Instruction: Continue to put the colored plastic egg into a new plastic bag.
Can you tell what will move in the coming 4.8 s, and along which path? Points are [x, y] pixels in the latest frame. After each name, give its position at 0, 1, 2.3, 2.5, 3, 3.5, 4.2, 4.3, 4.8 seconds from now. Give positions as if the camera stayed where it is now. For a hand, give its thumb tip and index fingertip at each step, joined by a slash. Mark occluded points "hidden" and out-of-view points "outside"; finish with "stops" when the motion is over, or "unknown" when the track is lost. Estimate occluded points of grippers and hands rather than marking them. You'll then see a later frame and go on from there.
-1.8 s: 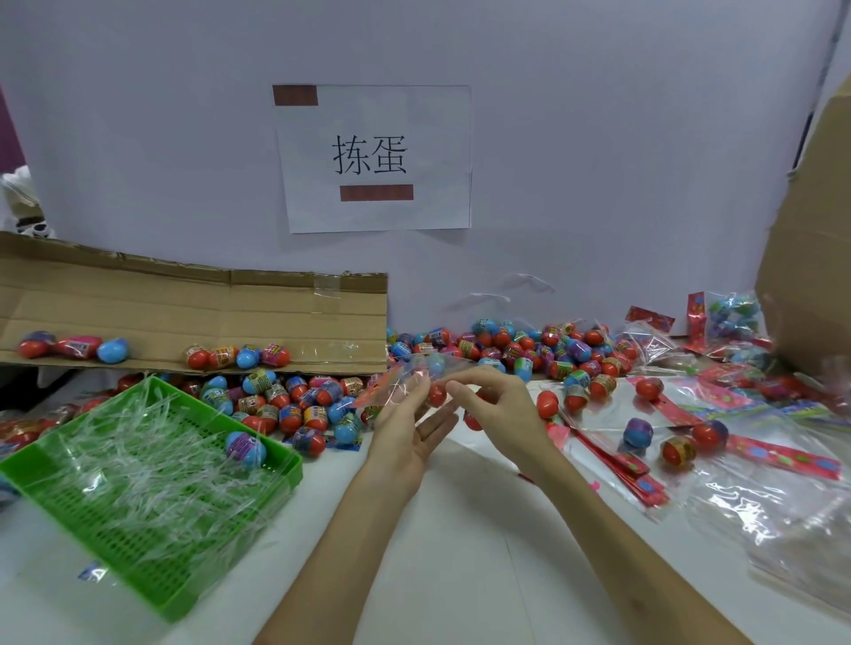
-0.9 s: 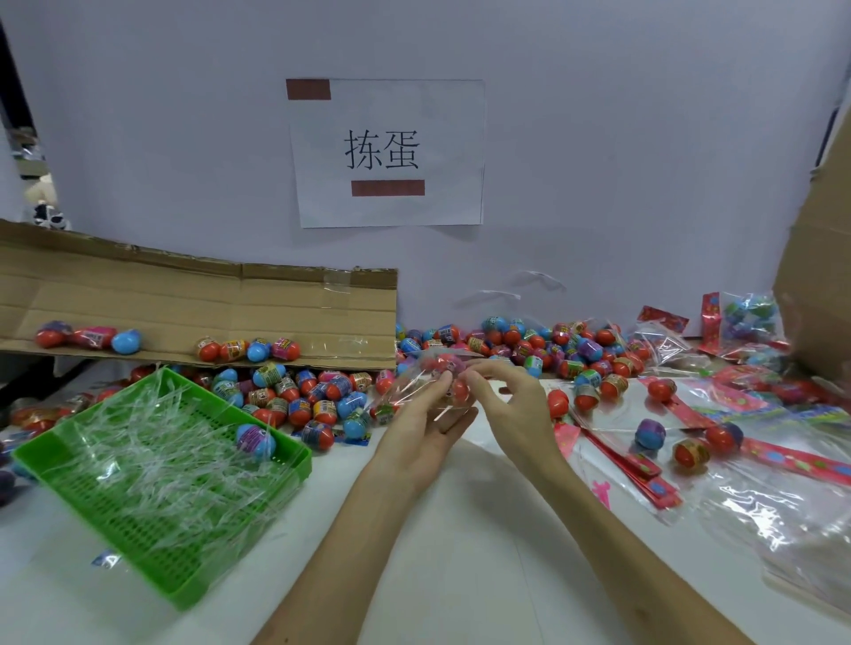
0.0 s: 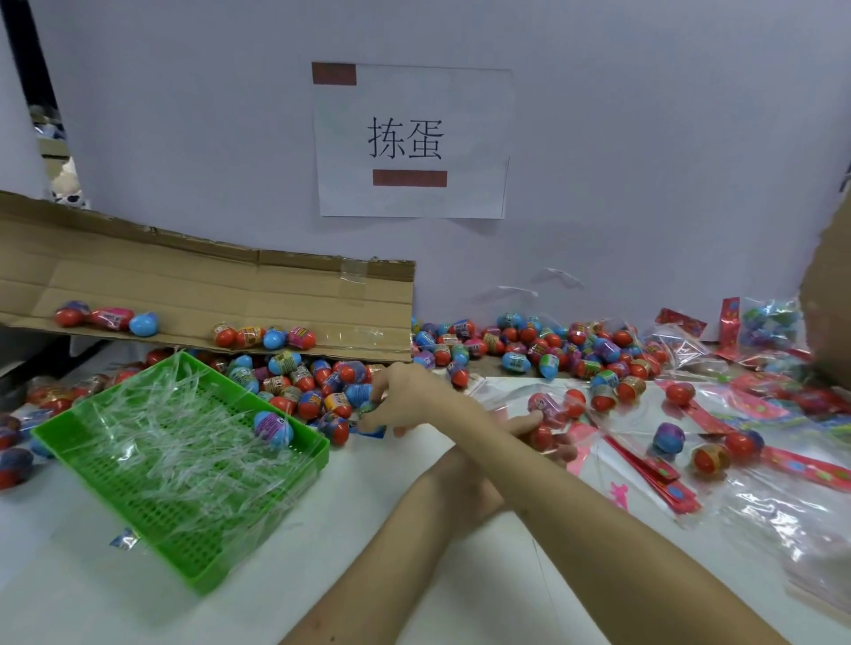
clear plastic bag with red header: [548, 423] [465, 373] [436, 381] [448, 376] [531, 358] [538, 427] [513, 435] [511, 432] [515, 441]
blue egg with green wrapper: [368, 414] [510, 379] [465, 396] [492, 384] [565, 353] [548, 403] [526, 414] stops
red egg with patterned wrapper: [540, 438] hidden [454, 368] [466, 356] [551, 329] [516, 400] [499, 405] [496, 402] [498, 412]
left hand: [531, 436]/[543, 422] [498, 385]/[514, 384] [482, 377]/[490, 372] [493, 372]/[509, 371] [474, 351]/[515, 358] [534, 391]/[528, 380] [506, 378]/[507, 366] [493, 365]/[500, 361] [480, 362]/[486, 361]
right hand: [364, 423]/[381, 412] [502, 399]/[513, 370] [488, 380]/[525, 370] [484, 389]/[491, 400] [587, 354]/[583, 350] [546, 361]/[553, 368] [520, 383]/[527, 385] [518, 379]/[523, 384] [531, 382]/[553, 362]

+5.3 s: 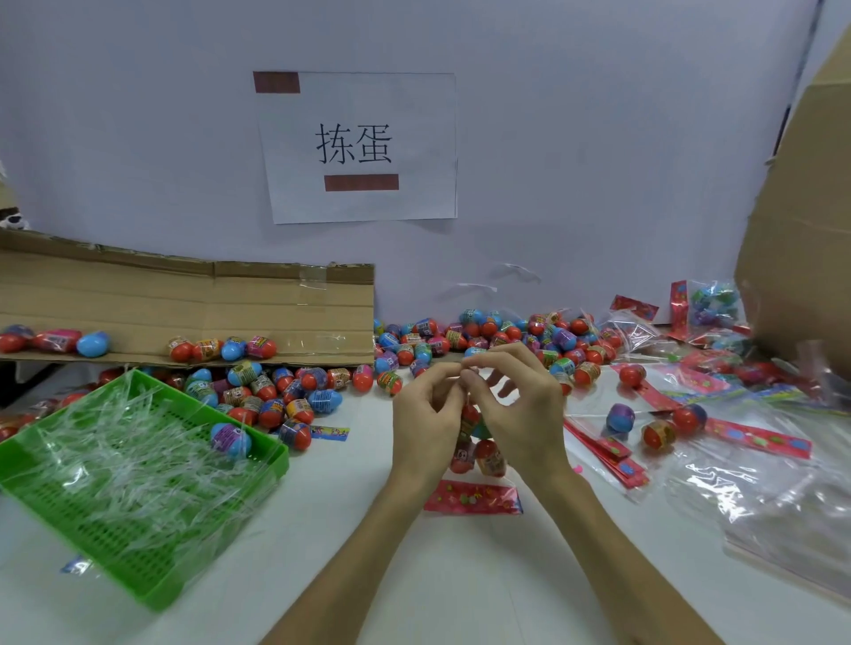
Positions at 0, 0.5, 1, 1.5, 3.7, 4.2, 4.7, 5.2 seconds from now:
clear plastic bag with red header: [475, 446] [479, 451] [480, 456] [447, 440] [440, 437] [431, 423] [431, 415] [451, 404]
blue egg with green wrapper: [483, 419] [486, 429] [490, 433] [456, 417] [449, 414] [439, 401] [438, 396] [458, 384]
red egg with patterned wrapper: [469, 416] [471, 420] [472, 424] [428, 419] [421, 418] [413, 404] [412, 397] [433, 382]
left hand: [457, 377]/[471, 363] [464, 386]/[481, 370] [468, 383]/[479, 380] [409, 379]/[420, 371] [406, 378]/[416, 374] [395, 363]/[400, 359] [391, 358]/[398, 351] [423, 363]/[427, 353]
right hand: [464, 372]/[465, 358] [479, 370]/[475, 369] [496, 355]/[495, 356] [612, 341]/[610, 338] [431, 278]/[394, 283] [446, 375]/[444, 380] [449, 375]/[444, 375] [470, 362]/[464, 360]

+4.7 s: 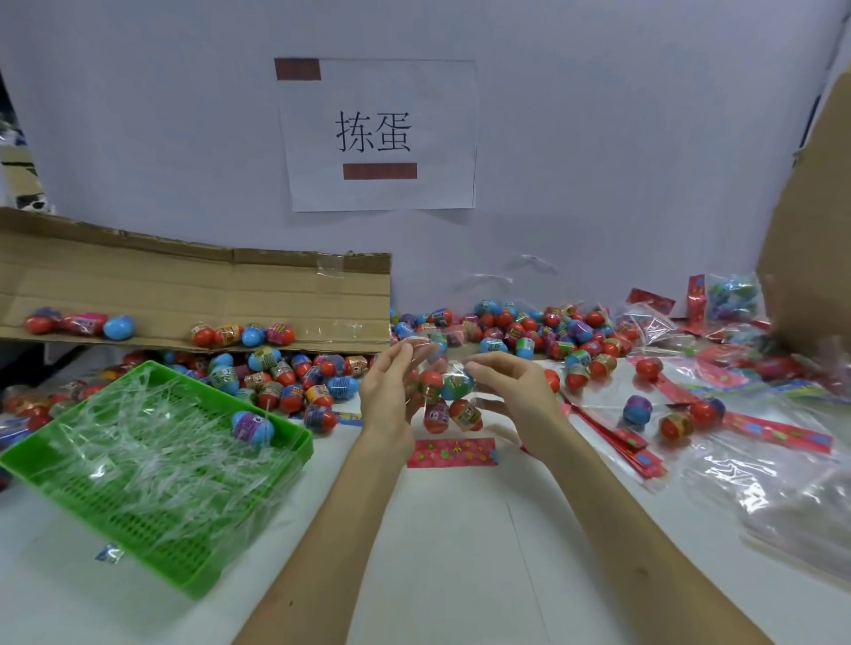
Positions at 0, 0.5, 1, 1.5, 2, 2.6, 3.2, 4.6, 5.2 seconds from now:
clear plastic bag with red header: [449, 403] [469, 392] [468, 386] [483, 390] [478, 381] [474, 399] [445, 373] [471, 377] [475, 378]
blue egg with green wrapper: [456, 384] [477, 372] [475, 364] [490, 368] [481, 357] [484, 380] [446, 356] [481, 357] [485, 358]
red egg with patterned wrapper: [431, 384] [451, 370] [450, 364] [464, 370] [456, 366] [456, 377] [421, 354] [456, 360] [457, 361]
left hand: [410, 346]/[417, 339] [442, 351]/[446, 342] [438, 346]/[448, 331] [456, 348]/[468, 349] [446, 341]/[465, 335] [444, 357]/[459, 342] [400, 344]/[416, 341] [443, 354]/[443, 349] [449, 354]/[446, 349]
right hand: [468, 363]/[463, 363] [488, 352]/[482, 349] [493, 354]/[481, 344] [506, 350]/[499, 350] [490, 348]/[483, 332] [503, 330]/[497, 335] [473, 364]/[472, 369] [500, 348]/[494, 341] [503, 349]/[495, 343]

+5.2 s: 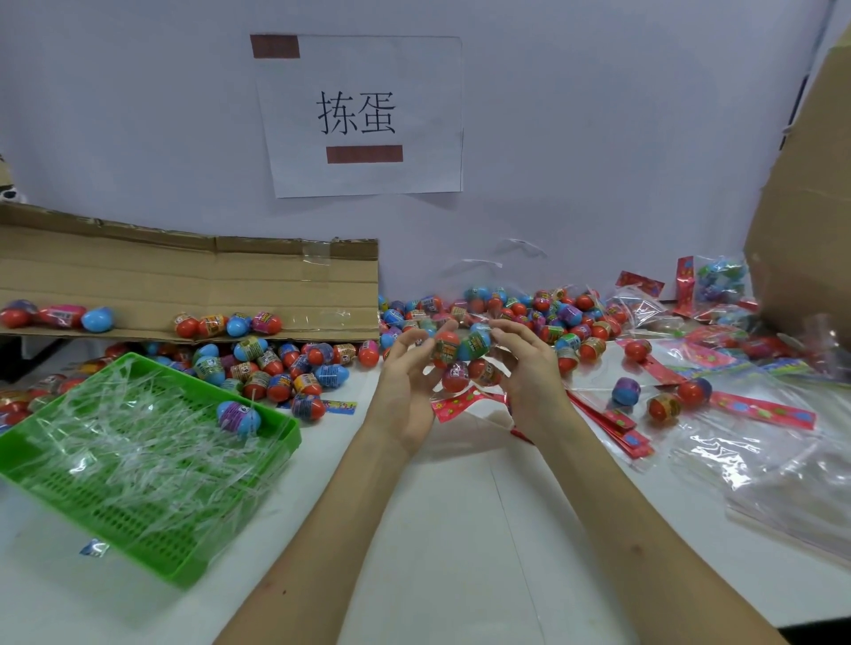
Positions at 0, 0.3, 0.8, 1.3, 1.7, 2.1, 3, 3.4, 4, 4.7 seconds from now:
clear plastic bag with red header: [464, 363] [462, 364] [465, 367] [467, 370] [472, 368] [473, 366] [476, 365] [477, 367] [463, 350] [441, 371]
blue egg with green wrapper: [473, 343] [472, 344] [475, 346] [478, 349] [482, 348] [483, 348] [484, 348] [483, 350] [461, 335] [447, 354]
left hand: [437, 340]/[434, 335] [435, 343]/[431, 331] [438, 349]/[437, 344] [441, 348]/[436, 345] [439, 344]/[441, 357] [450, 346]/[455, 328] [442, 345]/[444, 348] [465, 349]/[445, 348] [451, 348]/[423, 342] [431, 357]/[412, 363]
right hand: [492, 334]/[484, 328] [491, 335]/[482, 327] [490, 336]/[482, 325] [493, 333]/[497, 337] [498, 325]/[495, 331] [500, 324]/[497, 331] [499, 340]/[511, 348] [500, 343]/[512, 351] [487, 322]/[480, 326] [469, 350]/[471, 364]

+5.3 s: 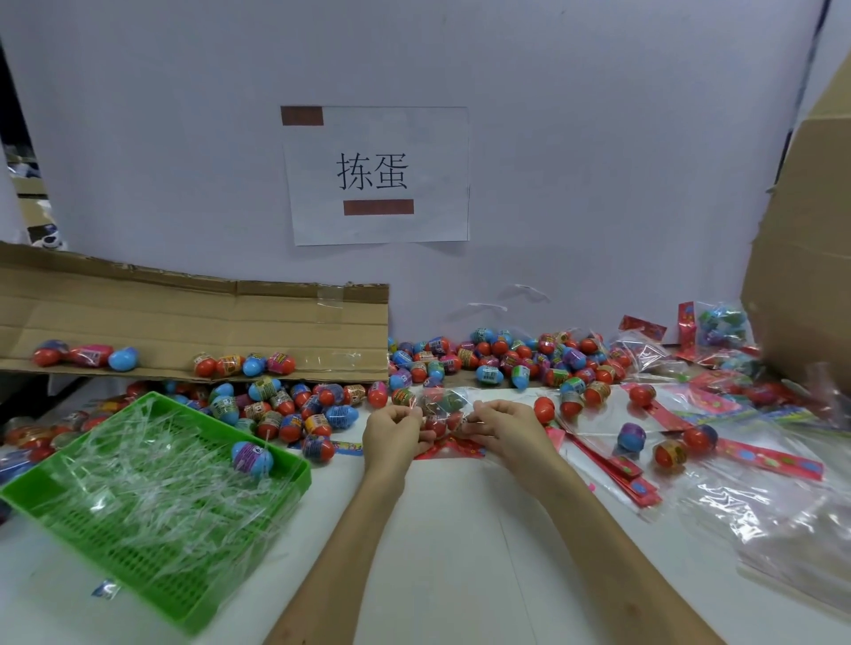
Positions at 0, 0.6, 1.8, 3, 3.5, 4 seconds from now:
clear plastic bag with red header: [443, 418] [445, 420] [460, 391] [457, 397] [458, 399] [464, 414]
blue egg with green wrapper: [451, 402] [455, 401] [476, 368] [481, 376] [470, 373] [449, 394]
left hand: [411, 410]/[419, 414] [414, 421]/[418, 419] [434, 388]/[413, 373] [437, 390]/[424, 386] [432, 406]/[425, 388] [443, 389]/[444, 376]
right hand: [474, 403]/[466, 418] [478, 411]/[475, 419] [484, 385]/[484, 377] [484, 388]/[469, 393] [484, 392]/[472, 392] [472, 386]/[466, 383]

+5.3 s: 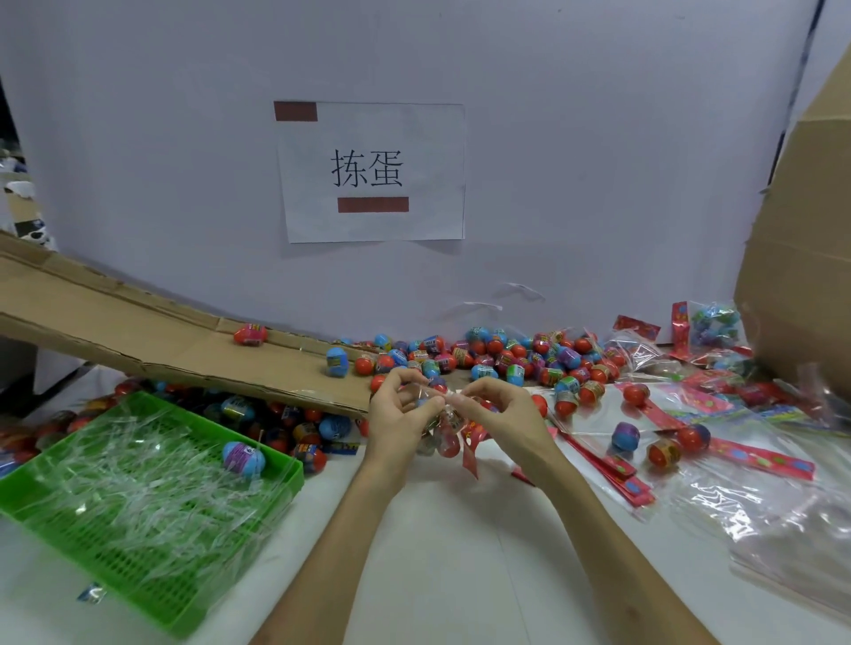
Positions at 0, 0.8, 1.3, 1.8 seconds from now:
clear plastic bag with red header: [448, 428] [472, 410] [465, 390] [476, 399]
left hand: [441, 399]/[428, 383] [470, 396]/[448, 377] [445, 384]/[455, 385] [447, 402]/[454, 404]
right hand: [450, 392]/[453, 400] [485, 391]/[481, 392] [490, 379]/[480, 381] [488, 373]/[478, 381]

